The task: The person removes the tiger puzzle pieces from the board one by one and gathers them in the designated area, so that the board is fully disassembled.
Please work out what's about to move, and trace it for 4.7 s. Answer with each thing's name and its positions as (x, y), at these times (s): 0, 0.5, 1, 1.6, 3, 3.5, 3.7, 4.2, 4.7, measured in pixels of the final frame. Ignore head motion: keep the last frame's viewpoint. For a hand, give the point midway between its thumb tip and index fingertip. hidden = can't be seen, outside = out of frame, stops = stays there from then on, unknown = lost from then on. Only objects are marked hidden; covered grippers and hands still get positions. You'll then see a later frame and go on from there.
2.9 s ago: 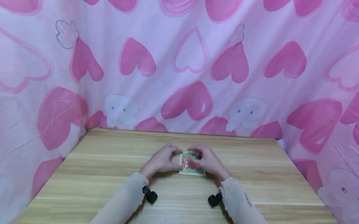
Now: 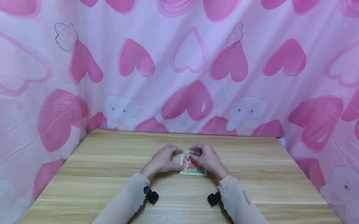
green corner puzzle piece with tiger ear: (187, 154) (207, 146) (234, 143) (238, 157) stops
right hand: (190, 155) (210, 147) (237, 145) (242, 156) (241, 159) (245, 151) (244, 143) (229, 134) (204, 143)

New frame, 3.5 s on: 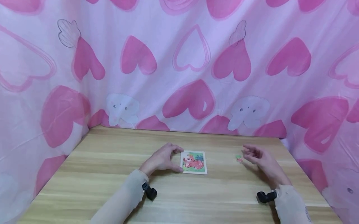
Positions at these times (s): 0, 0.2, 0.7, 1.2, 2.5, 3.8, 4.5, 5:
right hand: (246, 151) (246, 143) (230, 134) (205, 142) (189, 164) stops

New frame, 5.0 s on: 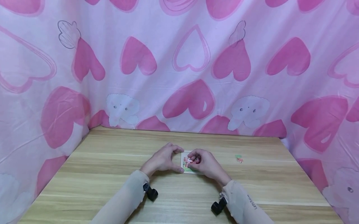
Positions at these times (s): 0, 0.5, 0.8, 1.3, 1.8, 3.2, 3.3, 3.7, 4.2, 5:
edge puzzle piece with tiger face: (188, 160) (188, 160) (188, 160) (189, 160) (189, 160) (216, 142) (222, 141) (240, 147) (242, 165) (244, 169)
right hand: (189, 163) (189, 162) (189, 163) (188, 166) (190, 163) (217, 145) (223, 145) (242, 150) (245, 166) (245, 170)

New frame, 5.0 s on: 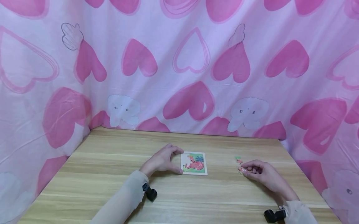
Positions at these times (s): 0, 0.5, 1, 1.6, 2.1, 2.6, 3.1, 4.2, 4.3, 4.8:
right hand: (245, 171) (245, 171) (245, 171) (244, 157) (221, 138) (196, 151) (191, 162) (188, 169) stops

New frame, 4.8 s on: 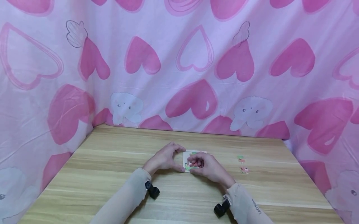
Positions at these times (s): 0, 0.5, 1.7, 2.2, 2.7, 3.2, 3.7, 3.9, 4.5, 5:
green corner puzzle piece with tiger paw: (189, 167) (189, 165) (228, 143) (252, 154) (249, 177) (249, 183) stops
right hand: (189, 167) (190, 166) (231, 144) (254, 155) (252, 179) (252, 183) stops

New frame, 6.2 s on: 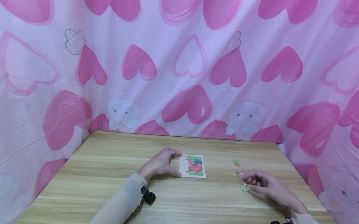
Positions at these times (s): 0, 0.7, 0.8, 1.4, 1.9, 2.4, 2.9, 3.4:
right hand: (249, 184) (252, 160) (249, 156) (224, 140) (198, 147) (191, 157) (188, 161) (188, 162)

